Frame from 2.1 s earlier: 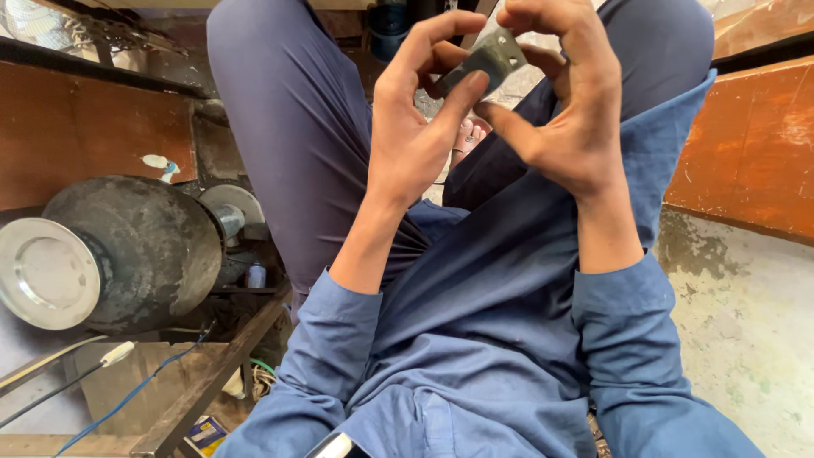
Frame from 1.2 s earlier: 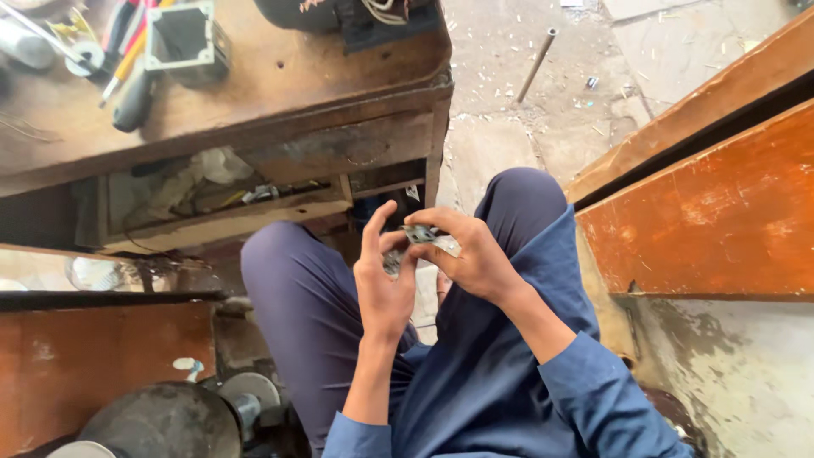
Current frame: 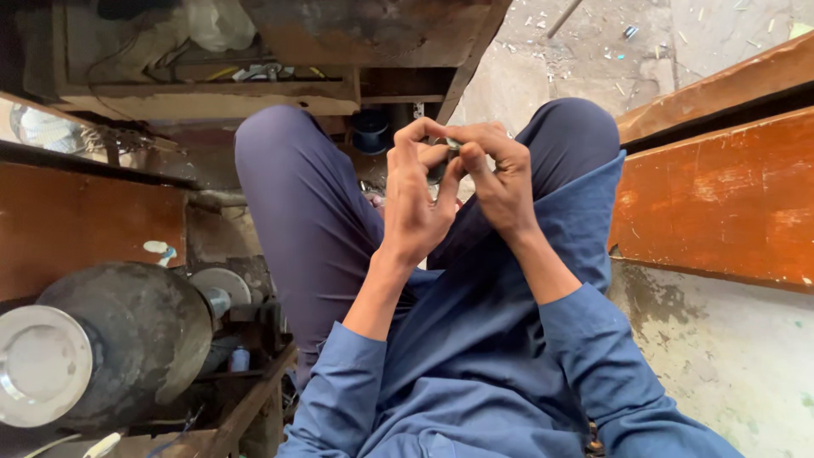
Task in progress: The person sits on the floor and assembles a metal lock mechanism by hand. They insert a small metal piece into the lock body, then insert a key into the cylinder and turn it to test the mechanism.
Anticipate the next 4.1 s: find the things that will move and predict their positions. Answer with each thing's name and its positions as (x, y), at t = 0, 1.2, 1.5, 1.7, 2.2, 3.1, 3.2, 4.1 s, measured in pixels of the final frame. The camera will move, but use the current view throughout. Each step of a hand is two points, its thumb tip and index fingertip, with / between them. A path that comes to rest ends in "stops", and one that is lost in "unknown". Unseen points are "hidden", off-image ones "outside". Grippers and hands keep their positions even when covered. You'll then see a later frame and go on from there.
dark grey metal clamp with curved sleeve: (448, 155) (457, 162) (449, 162) (439, 172) (456, 148) (448, 150) stops
left hand: (459, 164)/(436, 128) (467, 174)/(445, 154) (430, 165)/(412, 140) (418, 158)/(408, 141) (434, 149)/(443, 134) (420, 142)/(431, 141) (422, 142)/(433, 142) (421, 147)/(432, 152)
right hand: (460, 143)/(445, 131) (476, 131)/(443, 145) (490, 154)/(453, 136) (447, 175)/(441, 141) (432, 173)/(461, 130) (440, 169)/(446, 131) stops

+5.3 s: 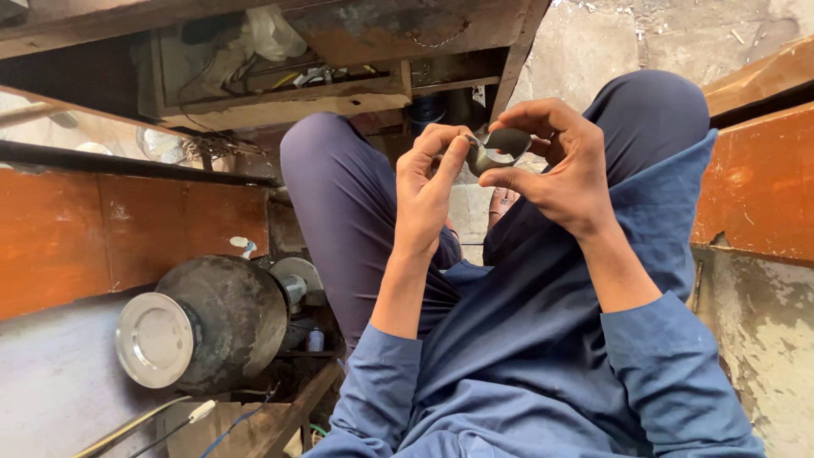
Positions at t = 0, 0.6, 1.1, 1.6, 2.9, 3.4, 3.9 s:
dark grey metal clamp with curved sleeve: (496, 150) (502, 148) (487, 152) (493, 142) outside stops
right hand: (480, 178)/(502, 118) (494, 162)/(500, 112) (488, 157)/(483, 133) (491, 146)/(492, 116) outside (291, 19)/outside (307, 33)/outside

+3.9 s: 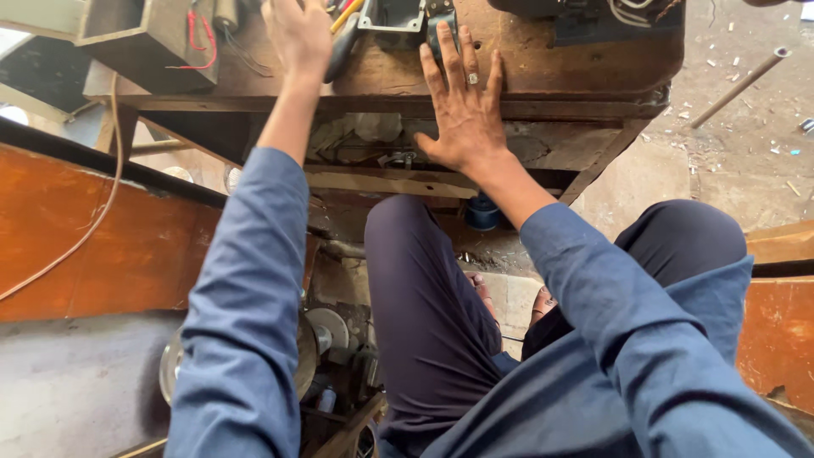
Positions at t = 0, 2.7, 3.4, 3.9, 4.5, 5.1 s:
square brass bracket with round hole: hidden (598, 230) (594, 225) (596, 215) (590, 222) (609, 217)
left hand: outside (566, 214)/(560, 211) (593, 250)/(574, 202) (601, 266)/(594, 184) (594, 278)/(598, 185) (578, 223)/(585, 197)
right hand: (414, 137)/(428, 42) (619, 233)/(618, 218) (592, 237)/(621, 200) (605, 237)/(616, 189) (606, 240)/(605, 195) (613, 237)/(621, 201)

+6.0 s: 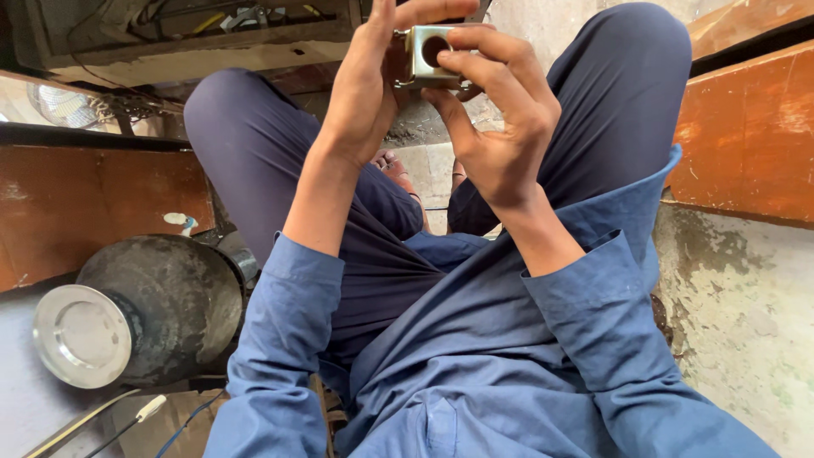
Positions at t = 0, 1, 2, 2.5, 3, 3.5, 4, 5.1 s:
square brass bracket with round hole: (435, 56) (459, 45) (480, 34) (476, 33) (473, 28) (476, 27) (472, 27) (444, 34)
left hand: outside/(460, 7) (374, 0)/(420, 34) (448, 57)/outside (459, 64)/(433, 15) (453, 57)/outside (443, 44)/(451, 3) (422, 24)/(440, 2) (399, 5)/(435, 16)
right hand: (432, 91)/(449, 60) (436, 83)/(521, 27) (463, 71)/(538, 28) (478, 70)/(534, 21) (474, 65)/(536, 22) (456, 59)/(528, 17) (454, 74)/outside (446, 79)/outside

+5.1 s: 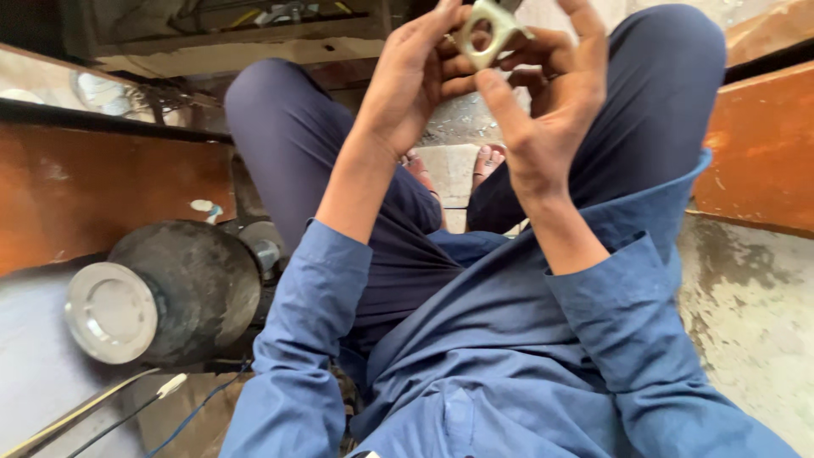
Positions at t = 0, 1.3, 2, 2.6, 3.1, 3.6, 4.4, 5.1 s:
square brass bracket with round hole: (485, 33) (481, 85) (472, 78) (336, 55) (372, 108) outside outside outside
left hand: (442, 3)/(476, 16) (482, 27)/(480, 81) (480, 17)/(476, 69) (358, 81)/(328, 64) (236, 309)/(167, 249) outside unknown
right hand: (485, 77)/outside (480, 69)/(484, 31) (467, 87)/(469, 30) (351, 72)/(331, 57) (374, 108)/(350, 99) outside outside outside

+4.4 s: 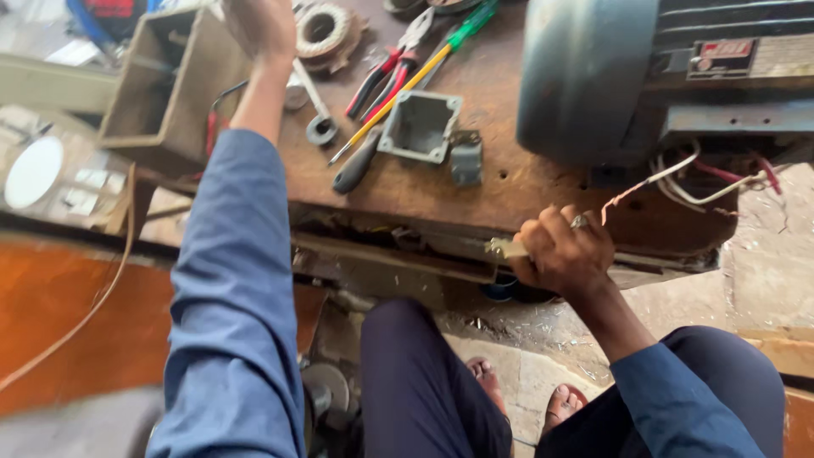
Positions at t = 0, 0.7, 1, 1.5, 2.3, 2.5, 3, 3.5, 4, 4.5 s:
square brass bracket with round hole: (511, 251) (572, 260) (555, 372) (538, 374) (536, 363) (528, 362) (526, 362) (526, 365) (541, 362) (533, 355)
small narrow brass piece: hidden (383, 307) (484, 352) (515, 354) (509, 348) (504, 344) (519, 337) (524, 337) (541, 341) (571, 326)
right hand: (517, 237)/(534, 235) (572, 266)/(563, 271) (563, 359)/(536, 365) (552, 373)/(534, 359) (547, 352)/(541, 343) (533, 353)/(539, 346) (533, 345)/(529, 335) (535, 340)/(534, 338) (544, 341)/(552, 342) (585, 320)/(583, 320)

